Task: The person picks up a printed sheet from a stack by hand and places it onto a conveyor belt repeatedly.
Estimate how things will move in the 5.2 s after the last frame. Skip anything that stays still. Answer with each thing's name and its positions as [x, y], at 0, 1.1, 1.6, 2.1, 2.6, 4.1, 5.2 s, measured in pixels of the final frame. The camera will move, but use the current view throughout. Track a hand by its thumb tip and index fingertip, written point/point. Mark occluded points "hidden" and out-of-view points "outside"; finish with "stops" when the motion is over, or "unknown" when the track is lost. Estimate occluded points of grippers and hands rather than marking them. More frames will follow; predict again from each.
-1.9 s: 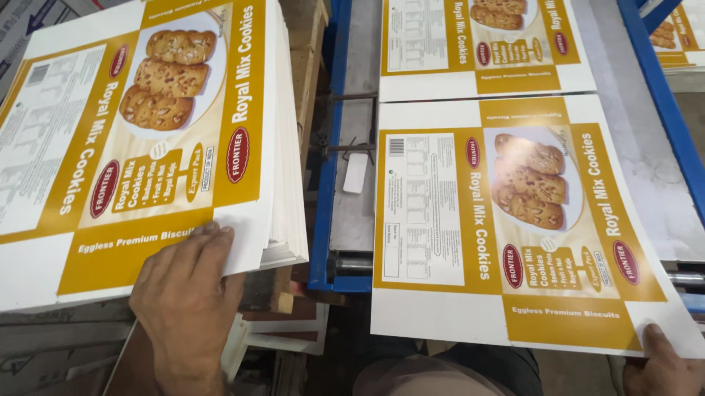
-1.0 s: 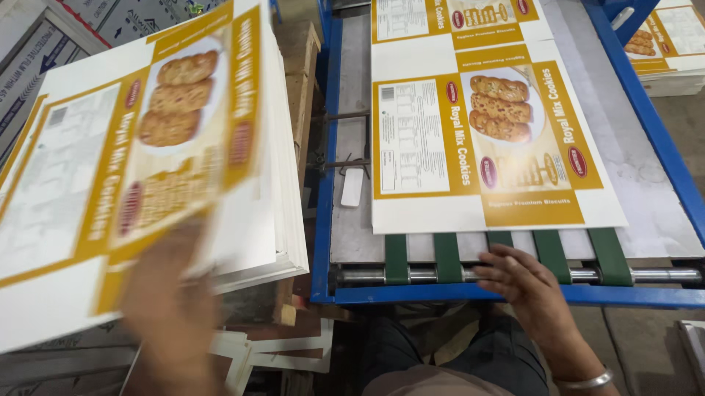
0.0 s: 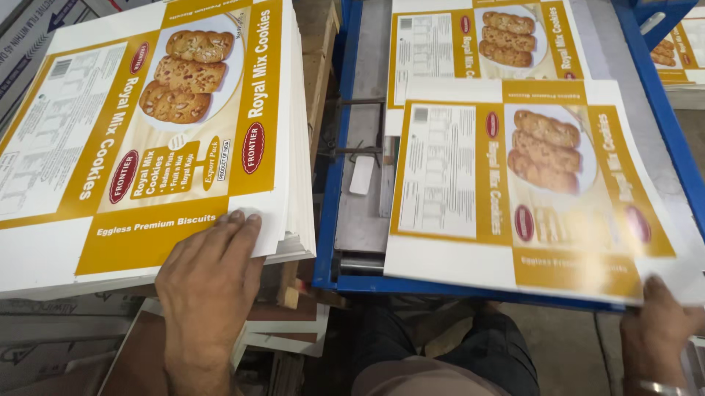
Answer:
printed cookie carton sheet: [518, 185] [484, 38] [484, 38] [484, 38] [484, 38] hidden hidden
printed cookie carton sheet: [143, 132] [152, 135] [321, 149] [513, 162] [509, 224] [491, 28] [491, 28]
printed cookie carton sheet: hidden [248, 175] [248, 175] [141, 133] [146, 137] [432, 165] [507, 183]
printed cookie carton sheet: hidden hidden hidden hidden hidden [159, 125] [149, 143]
left hand: [254, 248]/[253, 218] [189, 247]/[180, 208] [435, 319]/[412, 253] [255, 247]/[252, 213] [242, 260]/[244, 225] [306, 268]/[283, 225] [245, 255]/[239, 227]
right hand: [651, 279]/[672, 269] [544, 276]/[528, 266] [500, 244]/[488, 224] [633, 244]/[654, 240] [654, 334]/[666, 319] [591, 236]/[601, 219] [639, 279]/[653, 265]

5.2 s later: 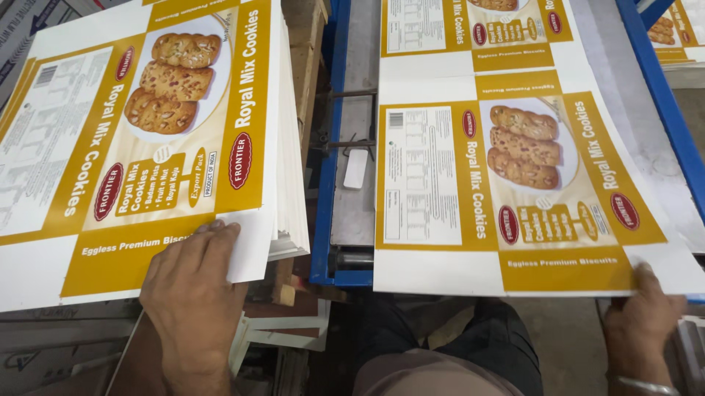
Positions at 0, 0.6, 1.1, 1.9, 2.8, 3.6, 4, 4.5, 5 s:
printed cookie carton sheet: [501, 176] [503, 114] [503, 114] [503, 114] [503, 114] hidden hidden hidden hidden
printed cookie carton sheet: [132, 148] [130, 154] [297, 167] [499, 205] [458, 21] stops
printed cookie carton sheet: hidden [251, 194] [251, 194] [119, 138] [119, 152] [447, 134] [509, 182] [496, 184] [470, 17]
printed cookie carton sheet: hidden hidden hidden hidden [231, 188] [231, 188] [127, 131] [125, 150] [124, 151]
left hand: [238, 258]/[230, 230] [212, 257]/[211, 215] [390, 318]/[362, 256] [233, 269]/[223, 225] [158, 255]/[152, 218] [272, 252]/[248, 210] [248, 245]/[239, 213] [234, 259]/[230, 225] [215, 274]/[216, 220]
right hand: [638, 266]/[652, 251] [521, 259]/[503, 245] [524, 215]/[510, 203] [667, 312]/[662, 300] [542, 262]/[526, 254] [595, 213]/[610, 199] [647, 276]/[642, 270] [640, 281]/[651, 266] [543, 261]/[529, 256]

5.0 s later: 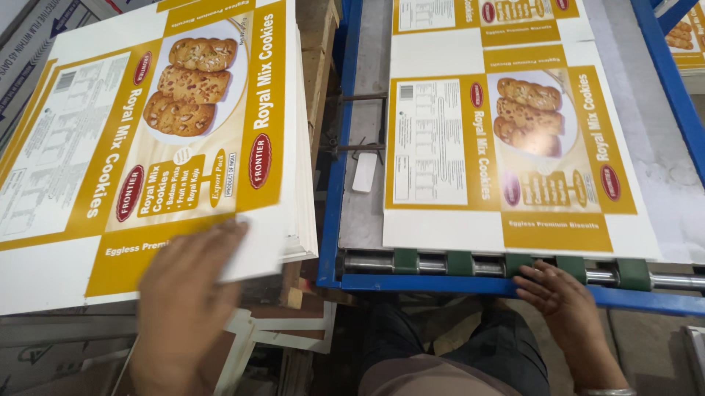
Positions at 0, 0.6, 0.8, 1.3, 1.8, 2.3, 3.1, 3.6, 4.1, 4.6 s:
printed cookie carton sheet: [149, 148] [298, 156] [405, 155] [513, 183] [509, 187] [489, 14] stops
printed cookie carton sheet: hidden [73, 138] [73, 138] [143, 128] [150, 138] [135, 137] [446, 141] [512, 197] [511, 174] [482, 5]
printed cookie carton sheet: hidden hidden hidden hidden hidden [248, 180] [248, 180] [153, 132] [147, 137] [148, 137]
left hand: [231, 270]/[234, 217] [432, 317]/[407, 251] [340, 284]/[304, 224] [257, 238]/[250, 209] [241, 250]/[239, 218] [174, 240]/[172, 204] [293, 252]/[266, 204] [250, 244]/[249, 215] [238, 249]/[240, 217] [213, 256]/[212, 208]
right hand: [552, 269]/[538, 263] [507, 234]/[498, 211] [584, 218]/[590, 198] [663, 289]/[662, 275] [672, 290]/[673, 284] [546, 269]/[528, 261] [596, 221]/[609, 204] [650, 312]/[669, 292] [645, 277]/[664, 262] [569, 264]/[555, 258]

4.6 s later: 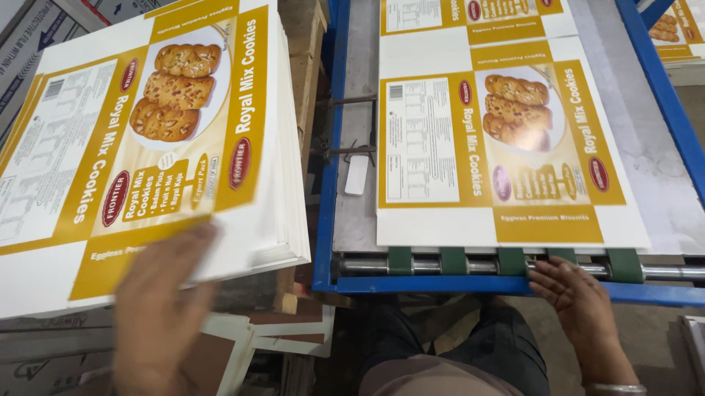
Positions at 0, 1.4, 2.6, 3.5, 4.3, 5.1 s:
printed cookie carton sheet: [138, 154] [506, 210] [462, 27] [462, 27] [462, 27] hidden
printed cookie carton sheet: hidden [141, 132] [224, 141] [508, 174] [496, 159] [461, 22]
printed cookie carton sheet: hidden hidden [36, 144] [136, 137] [135, 140] [295, 138]
left hand: [207, 271]/[205, 222] [238, 255]/[228, 221] [376, 268]/[372, 223] [243, 246]/[239, 217] [242, 256]/[232, 225] [437, 312]/[414, 253]
right hand: [566, 263]/[551, 257] [664, 315]/[656, 304] [484, 270]/[461, 235] [641, 268]/[661, 255] [593, 251]/[591, 243] [478, 238]/[469, 213]

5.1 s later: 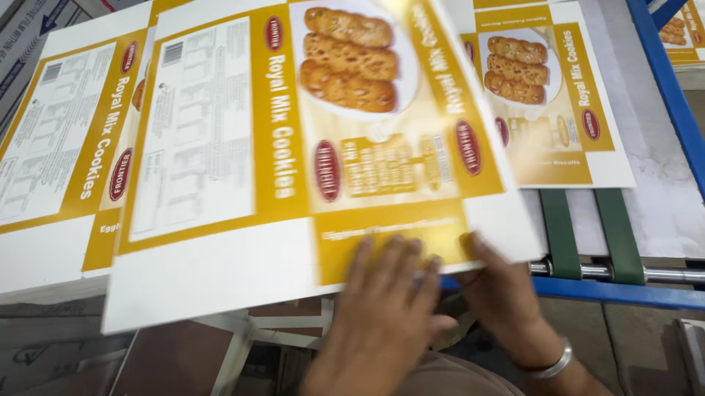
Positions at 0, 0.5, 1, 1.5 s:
printed cookie carton sheet: [303, 137] [512, 151] [505, 213] [499, 157]
printed cookie carton sheet: [77, 137] [130, 130] [142, 127] [139, 133]
left hand: [441, 315]/[420, 256] [250, 243]/[238, 205] [237, 246]/[234, 218] [243, 260]/[235, 219]
right hand: [483, 240]/[474, 215] [637, 235]/[654, 229] [643, 327]/[659, 313] [602, 247]/[601, 241]

